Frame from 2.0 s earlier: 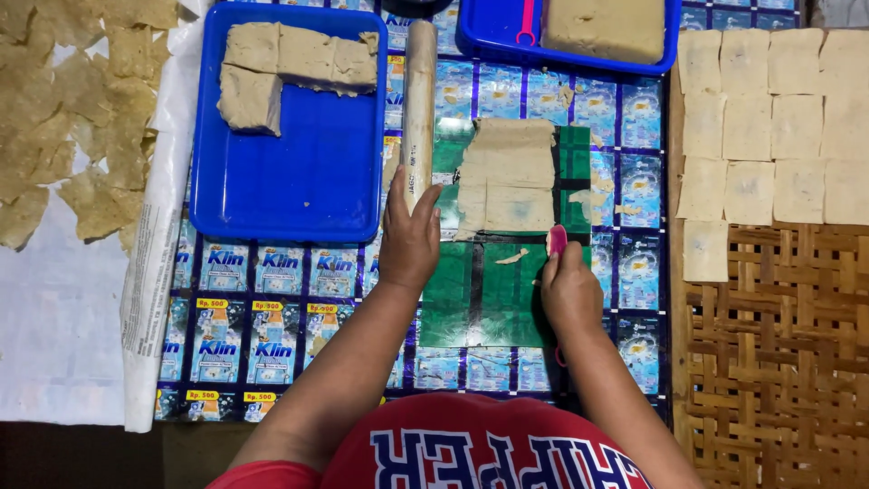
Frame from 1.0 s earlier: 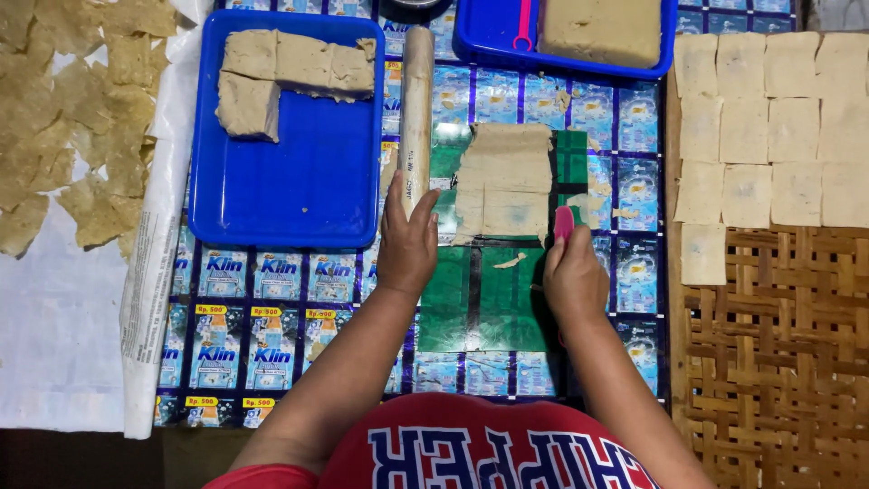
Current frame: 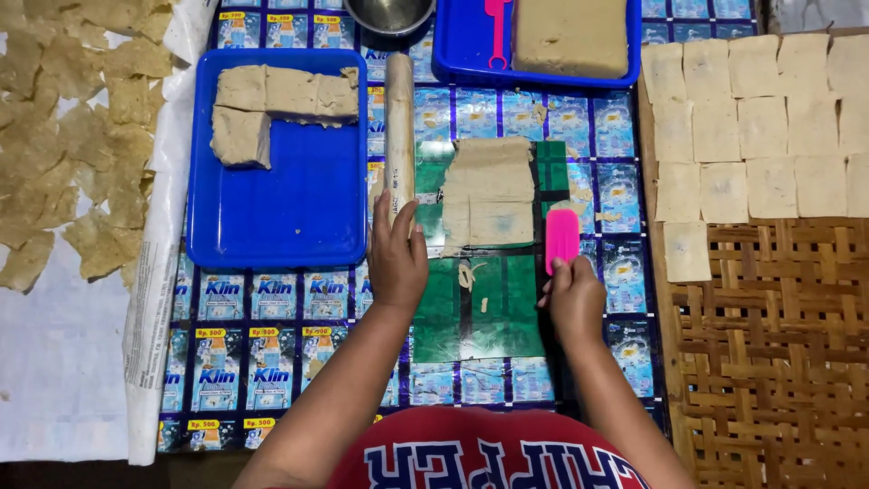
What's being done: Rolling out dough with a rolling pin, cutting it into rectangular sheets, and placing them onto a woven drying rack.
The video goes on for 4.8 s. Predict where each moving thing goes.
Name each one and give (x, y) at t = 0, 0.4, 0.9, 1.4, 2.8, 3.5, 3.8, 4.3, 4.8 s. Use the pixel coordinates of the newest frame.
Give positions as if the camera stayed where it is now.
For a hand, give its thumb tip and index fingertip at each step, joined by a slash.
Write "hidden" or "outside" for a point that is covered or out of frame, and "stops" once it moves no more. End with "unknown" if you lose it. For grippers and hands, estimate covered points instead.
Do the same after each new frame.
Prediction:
pink plastic spatula: (561, 265) (550, 255) (526, 254) (551, 261) (551, 246) (551, 246) (551, 246) (527, 244) (536, 242)
thin rectangular dough sheet: (501, 223) (501, 223) (496, 220) (492, 222) (757, 246) (762, 246) (766, 244) (741, 246) (741, 246)
left hand: (418, 226)/(415, 201) (480, 223)/(491, 198) (478, 195)/(500, 200) (487, 209)/(480, 206) (766, 213)/(789, 190) (785, 208)/(792, 195) (781, 207)/(784, 196) (615, 236)/(620, 228) (436, 254)/(420, 225)
right hand: (557, 262)/(556, 281) (539, 244)/(545, 260) (519, 256)/(520, 242) (547, 278)/(562, 244) (822, 278)/(806, 261) (810, 278)/(805, 265) (831, 301)/(829, 287) (620, 278)/(617, 272) (556, 264)/(547, 230)

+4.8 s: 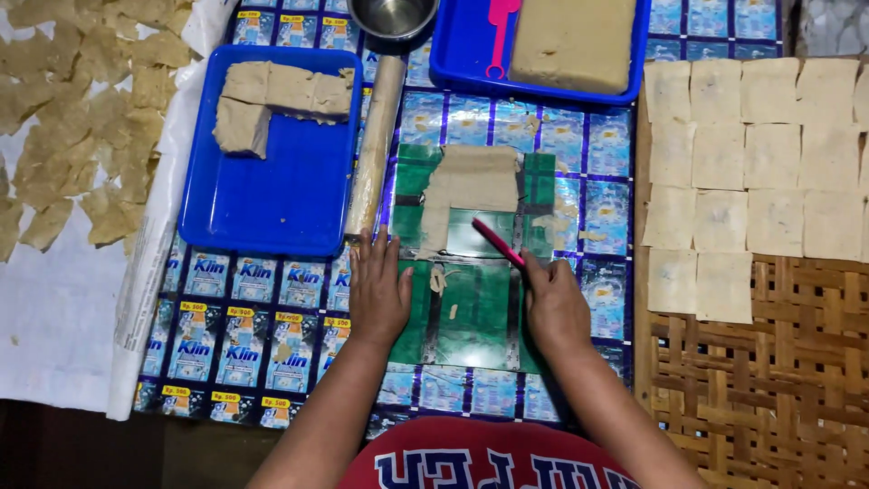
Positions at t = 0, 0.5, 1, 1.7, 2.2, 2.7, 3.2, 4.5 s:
pink plastic spatula: (524, 265) (543, 219) (559, 170) (586, 232) hidden hidden hidden hidden
pale pipe rolling pin: (375, 147) (375, 147) (375, 147) (391, 148) (450, 203) (444, 206) (441, 213) (444, 218)
large flattened piece of dough: (471, 183) (471, 183) (483, 182) (470, 197) (462, 210) stops
left hand: (410, 268)/(397, 238) (405, 255)/(422, 227) (458, 152)/(463, 136) (387, 191)/(367, 148) (442, 225)/(448, 184) (429, 165)/(414, 181) (426, 172)/(415, 190) (408, 191)/(410, 159)
right hand: (531, 290)/(524, 255) (545, 230)/(547, 223) (563, 172)/(563, 166) (585, 239)/(602, 224) (510, 172)/(534, 180) (518, 180)/(530, 191) (520, 186)/(529, 202) (519, 198)/(521, 158)

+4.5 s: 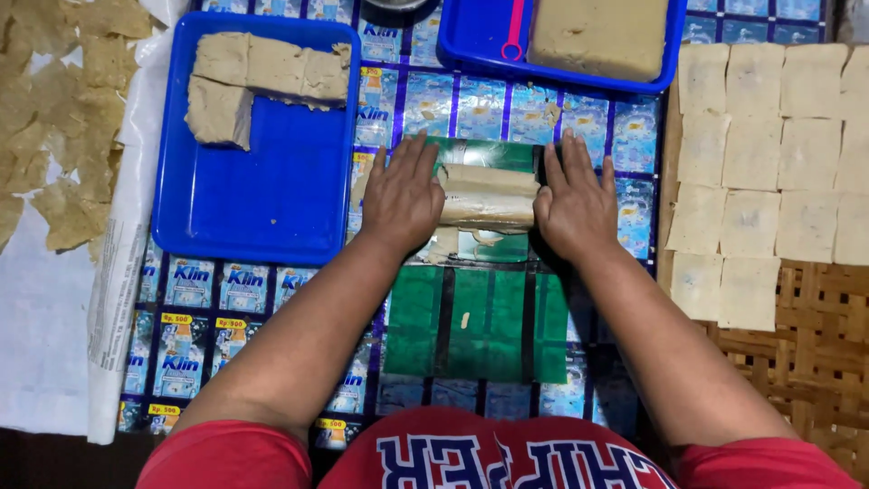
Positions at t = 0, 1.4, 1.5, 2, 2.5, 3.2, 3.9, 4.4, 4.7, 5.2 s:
pale pipe rolling pin: (464, 206) (461, 277) (460, 283) (472, 275) (466, 284) (451, 239) (456, 275) (455, 233) (454, 214) (451, 280)
large flattened piece of dough: (486, 197) (484, 238) (483, 243) (494, 240) (488, 246) (472, 256) (475, 243) stops
left hand: (433, 182)/(434, 146) (438, 256)/(429, 219) (441, 267)/(429, 228) (448, 254)/(434, 220) (442, 282)/(431, 241) (425, 190)/(419, 154) (427, 273)/(415, 237) (427, 200)/(418, 170) (426, 161)/(411, 121) (429, 297)/(414, 256)
right hand: (546, 189)/(549, 146) (533, 267)/(555, 224) (531, 276)/(555, 233) (548, 263)/(563, 230) (535, 279)/(563, 242) (529, 196)/(541, 154) (508, 289)/(544, 250) (519, 207)/(543, 170) (519, 161)/(543, 123) (529, 279)/(535, 247)

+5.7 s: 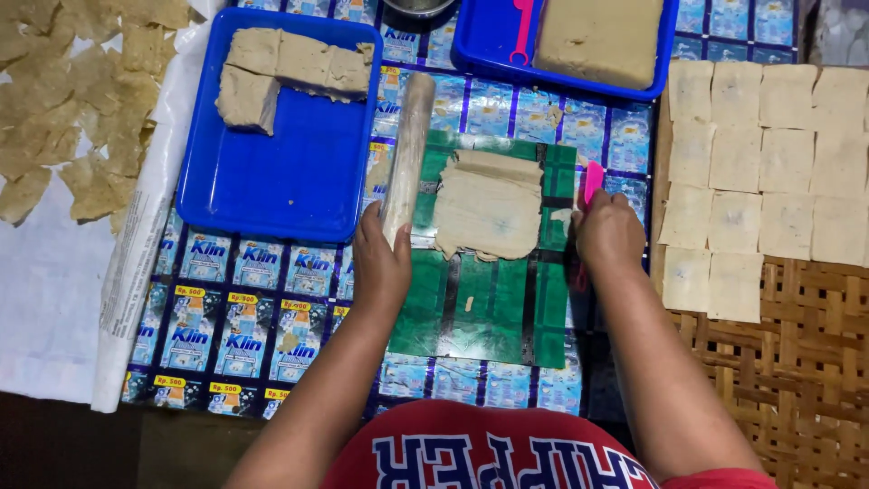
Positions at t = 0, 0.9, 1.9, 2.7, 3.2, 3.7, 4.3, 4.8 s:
pink plastic spatula: (588, 224) (532, 300) (620, 235) (595, 201) (536, 190) (504, 306) (478, 305) (476, 275)
left hand: (407, 228)/(380, 203) (408, 223)/(395, 189) (411, 222)/(398, 190) stops
right hand: (576, 220)/(597, 205) (531, 279)/(544, 273) (584, 227)/(590, 226) (557, 201)/(565, 202) (500, 195)/(509, 197) (489, 294)/(502, 292) (472, 277)/(485, 274) (474, 244)/(487, 244)

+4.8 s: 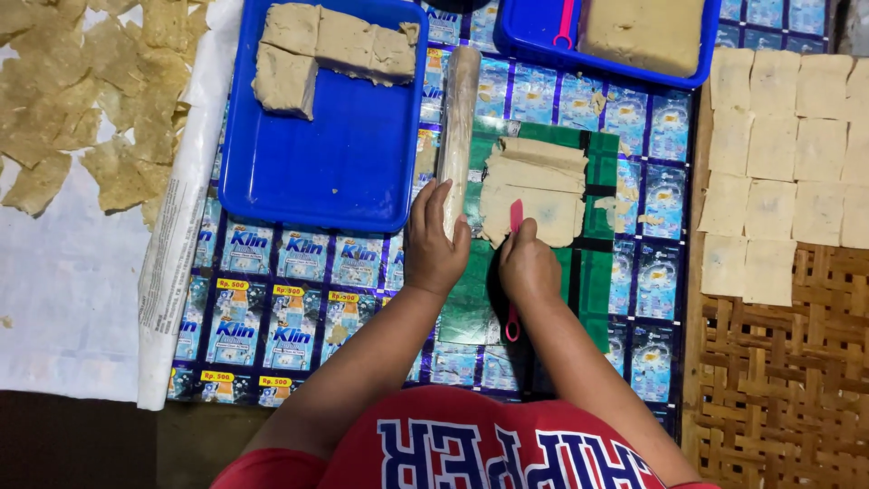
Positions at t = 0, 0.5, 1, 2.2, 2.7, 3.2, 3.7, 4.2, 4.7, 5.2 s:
pink plastic spatula: (515, 269) (560, 243) (644, 246) (535, 288) (632, 292) (611, 215) (600, 251) (591, 250) (564, 241) (597, 244)
large flattened piece of dough: (534, 190) (534, 190) (534, 190) (534, 190) (534, 190) (532, 173) (551, 160) stops
thin rectangular dough sheet: hidden (543, 214) (543, 214) (543, 214) (543, 214) (543, 214) (543, 214) (555, 205) (542, 208) (531, 197)
long dough trimming: hidden hidden hidden (494, 265) (517, 259) stops
left hand: (461, 217)/(451, 184) (462, 220)/(453, 186) (460, 217)/(451, 184) (458, 217)/(449, 186) (460, 217)/(450, 186) (461, 218)/(453, 186) (463, 222)/(457, 182) (546, 200)/(554, 192) (528, 164)/(544, 189) (538, 193)/(533, 181)
right hand: (512, 237)/(523, 238) (546, 228)/(555, 221) (609, 239)/(602, 234) (511, 276)/(506, 262) (588, 269)/(581, 244) (589, 199)/(592, 192) (599, 239)/(599, 246) (587, 237)/(583, 249) (559, 247)/(562, 248) (588, 246)/(609, 238)

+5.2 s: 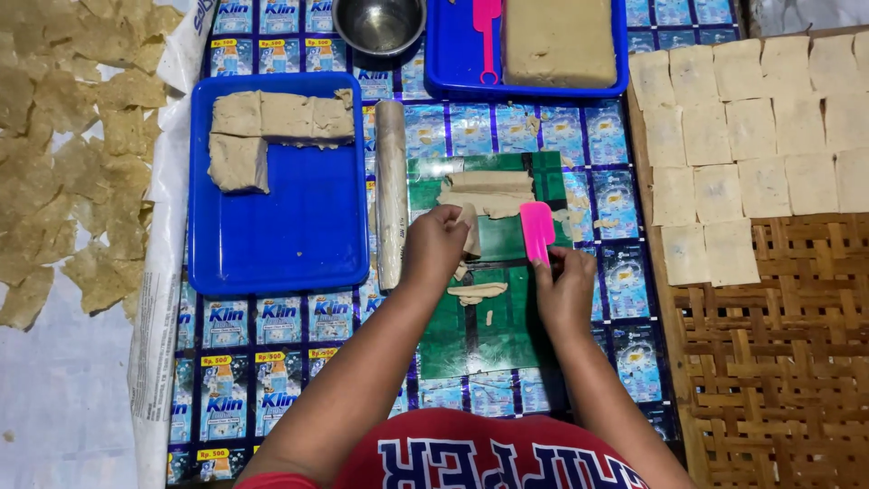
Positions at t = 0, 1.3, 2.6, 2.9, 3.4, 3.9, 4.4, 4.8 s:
pink plastic spatula: (542, 262) (571, 253) (571, 253) (571, 253) (557, 249) (534, 272) (485, 289) (494, 236)
thin rectangular dough sheet: (467, 231) (777, 263) (811, 255) (798, 243) stops
long dough trimming: (478, 291) (478, 291) (478, 291) (478, 291) (478, 291) (493, 255) (493, 209) (490, 207)
left hand: (468, 227)/(464, 217) (789, 232)/(788, 232) (812, 214)/(810, 212) (660, 296)/(710, 281) (482, 281)/(480, 263) (441, 293)/(438, 256) stops
right hand: (534, 266)/(551, 255) (805, 294)/(814, 283) (819, 326)/(833, 310) (708, 305)/(699, 306) (561, 276)/(565, 251) (536, 279)/(544, 279) (495, 296)/(492, 294) (504, 258)/(498, 241)

